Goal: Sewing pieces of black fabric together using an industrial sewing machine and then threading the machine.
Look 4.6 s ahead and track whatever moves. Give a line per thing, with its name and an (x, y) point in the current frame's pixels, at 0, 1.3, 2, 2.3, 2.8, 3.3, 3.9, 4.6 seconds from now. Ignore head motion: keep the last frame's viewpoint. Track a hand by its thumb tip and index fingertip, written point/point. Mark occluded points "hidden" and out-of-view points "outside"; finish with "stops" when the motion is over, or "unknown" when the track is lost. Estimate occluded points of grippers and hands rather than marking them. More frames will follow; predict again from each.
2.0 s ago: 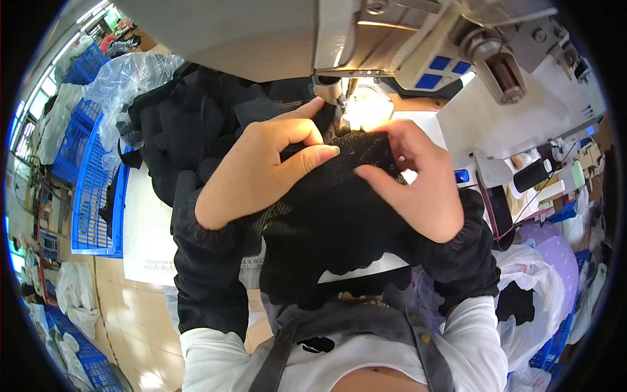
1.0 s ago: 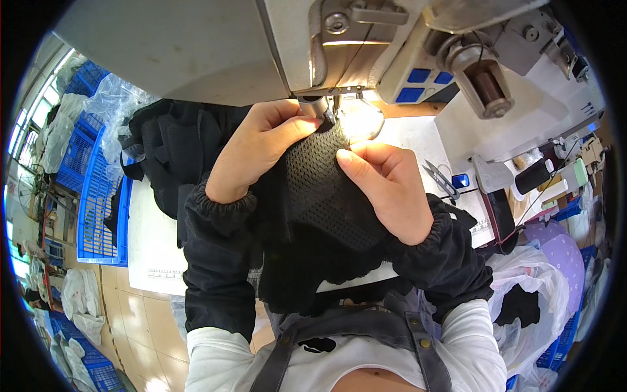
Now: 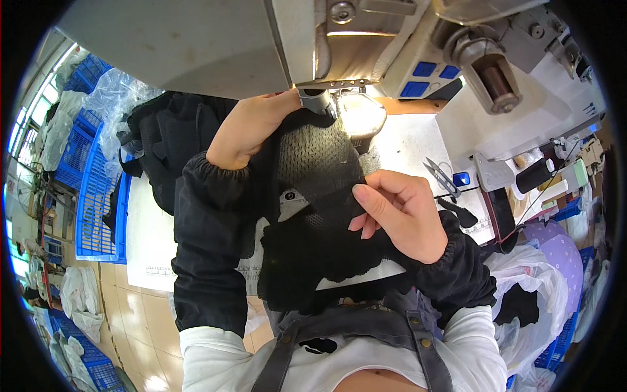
black mesh fabric piece: (312, 165) (281, 144) (268, 152) (256, 152) (240, 157) (239, 152) (239, 152) hidden
black mesh fabric piece: (323, 245) (323, 245) (323, 245) (323, 245) (324, 217) (336, 249) (324, 197) (307, 184)
left hand: (301, 92)/(309, 93) (288, 37)/(289, 37) (249, 37)/(251, 34) (228, 48)/(232, 42) (216, 105)/(216, 98) (321, 262)/(327, 208) (334, 176)/(303, 182) (316, 126)/(325, 132)
right hand: (356, 191)/(352, 203) (333, 150)/(324, 166) (304, 233)/(282, 187) (256, 267)/(237, 227) (268, 268)/(259, 246) (368, 257)/(332, 235) (351, 203)/(365, 217) (334, 176)/(345, 207)

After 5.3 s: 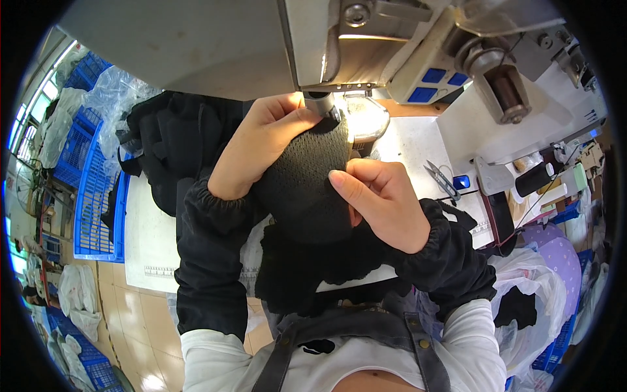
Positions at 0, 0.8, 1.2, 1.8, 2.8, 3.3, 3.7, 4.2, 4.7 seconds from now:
black mesh fabric piece: (309, 181) (314, 170) (302, 159) (292, 144) (287, 148) (292, 162) hidden hidden hidden
black mesh fabric piece: (318, 260) (318, 260) (318, 260) (318, 260) (342, 236) (351, 229) (338, 204) (317, 194) (311, 182)
left hand: (316, 110)/(323, 124) (298, 88)/(310, 92) (291, 71)/(296, 71) (281, 53)/(285, 53) (323, 78)/(323, 74) (300, 113)/(297, 121) (325, 151)/(313, 107) (323, 128)/(327, 132) (315, 118)/(326, 120)
right hand: (330, 177)/(346, 207) (355, 178)/(346, 194) (344, 164)/(341, 184) (343, 153)/(328, 174) (400, 230)/(408, 197) (398, 217)/(409, 207) (367, 173)/(369, 160) (350, 161)/(345, 168) (346, 156)/(342, 165)

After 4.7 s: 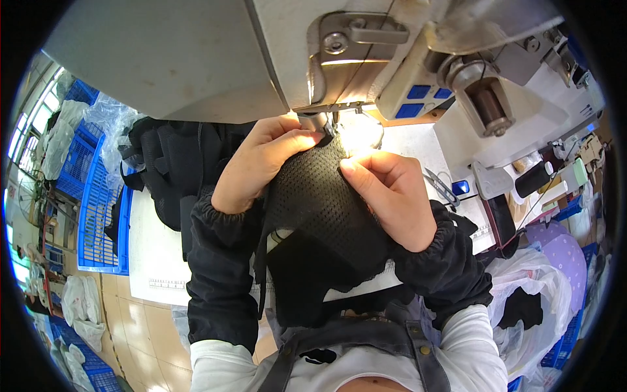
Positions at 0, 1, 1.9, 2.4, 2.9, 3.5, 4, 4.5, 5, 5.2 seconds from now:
black mesh fabric piece: (309, 196) (317, 191) (334, 185) (341, 189) (338, 184) (327, 188) (321, 184) (320, 188) (331, 195) (321, 196)
left hand: (311, 133)/(322, 134) (308, 119)/(322, 115) (301, 134)/(298, 139) (322, 150)/(302, 135) (320, 143)/(307, 146) (322, 143)/(313, 143) (308, 132)/(307, 132) (285, 130)/(283, 128) (294, 142)/(293, 136) (303, 135)/(298, 127)
right hand: (342, 170)/(339, 178) (357, 215)/(355, 218) (533, 176)/(525, 170) unknown

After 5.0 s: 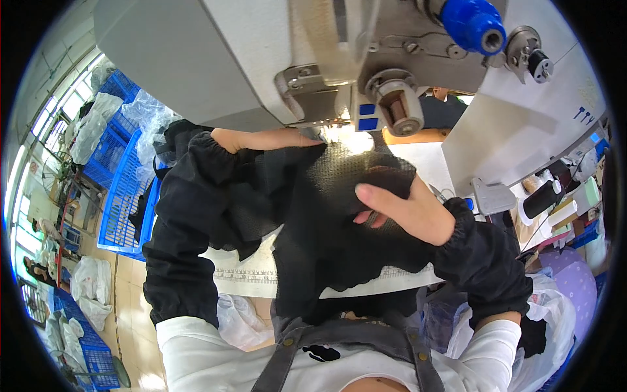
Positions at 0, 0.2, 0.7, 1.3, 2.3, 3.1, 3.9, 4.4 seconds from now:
black mesh fabric piece: (328, 196) (320, 196) (310, 203) (306, 234) (321, 247) (303, 245) (301, 244) (295, 235)
left hand: (306, 152)/(307, 148) (312, 146)/(311, 139) (318, 152)/(306, 149) (246, 148)/(252, 129) (294, 214)/(287, 180) (272, 229)/(269, 218) (278, 240)/(269, 227) (248, 229)/(243, 222)
right hand: (358, 193)/(355, 194) (346, 185)/(347, 188) (314, 214)/(336, 216) (301, 249)/(305, 239) (363, 272)/(360, 256) (334, 259)/(327, 235) (316, 240)/(312, 226) (327, 227)/(336, 218)

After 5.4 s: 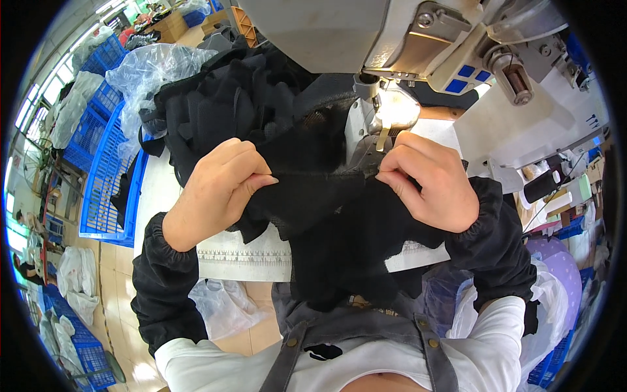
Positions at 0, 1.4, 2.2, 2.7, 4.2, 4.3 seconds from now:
black mesh fabric piece: (333, 201) (371, 219) (382, 213) (376, 217) (395, 219) (393, 219)
left hand: (263, 179)/(258, 175) (357, 206)/(353, 195) (314, 179)/(328, 170) (294, 185)/(307, 179) (395, 211)/(391, 167) (397, 210)/(393, 170)
right hand: (388, 178)/(395, 171) (395, 196)/(399, 183) (436, 173)/(439, 167) (428, 173)/(429, 169) (427, 205)/(423, 195) (423, 209)/(420, 200)

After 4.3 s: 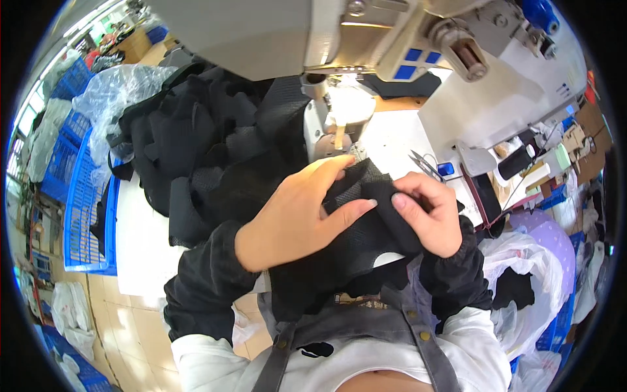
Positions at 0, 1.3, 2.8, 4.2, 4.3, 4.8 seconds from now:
black mesh fabric piece: (362, 216) (367, 213) (396, 214) (317, 234) stops
left hand: (364, 206)/(355, 167) (345, 227)/(335, 204) (243, 183)/(241, 183) (292, 234)/(289, 217) (295, 235)/(295, 219) (284, 240)/(279, 227)
right hand: (393, 202)/(389, 193) (400, 193)/(401, 188) (483, 163)/(482, 146) (355, 206)/(351, 182) (354, 223)/(341, 175) (340, 218)/(352, 203)

